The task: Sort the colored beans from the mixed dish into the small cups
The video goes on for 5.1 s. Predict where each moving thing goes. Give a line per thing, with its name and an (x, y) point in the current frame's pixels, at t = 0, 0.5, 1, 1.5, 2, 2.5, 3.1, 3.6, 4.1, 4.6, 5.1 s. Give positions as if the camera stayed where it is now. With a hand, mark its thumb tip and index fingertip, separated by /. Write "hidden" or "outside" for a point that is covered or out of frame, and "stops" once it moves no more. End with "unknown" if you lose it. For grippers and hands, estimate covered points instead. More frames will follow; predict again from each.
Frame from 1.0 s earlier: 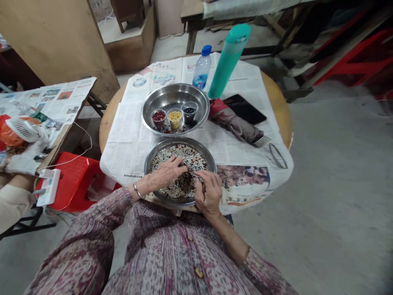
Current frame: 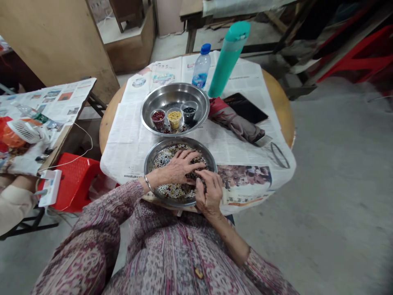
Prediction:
left hand: (195, 178)/(203, 165) (172, 172)/(175, 163) (176, 162)/(182, 162) (190, 170)/(188, 149) (174, 181)/(177, 183) (183, 173)/(186, 170) (183, 172)/(191, 172) (172, 175)/(176, 177) (160, 171)/(166, 170) (161, 174)/(166, 174) (161, 173)/(165, 171)
right hand: (199, 180)/(195, 172) (199, 181)/(194, 172) (199, 181)/(194, 173) (199, 181)/(194, 173) (199, 181)/(194, 173) (199, 181)/(194, 173) (198, 181)/(194, 174) (198, 181)/(193, 175) (171, 193)/(166, 191) (184, 177)/(184, 170) (172, 159)/(168, 155)

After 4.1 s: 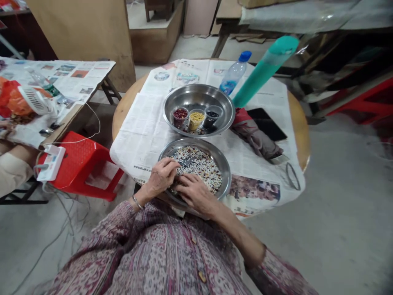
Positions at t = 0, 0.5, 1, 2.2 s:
right hand: (180, 190)/(175, 188) (196, 177)/(196, 171) (187, 157)/(182, 153) (183, 166)/(180, 166)

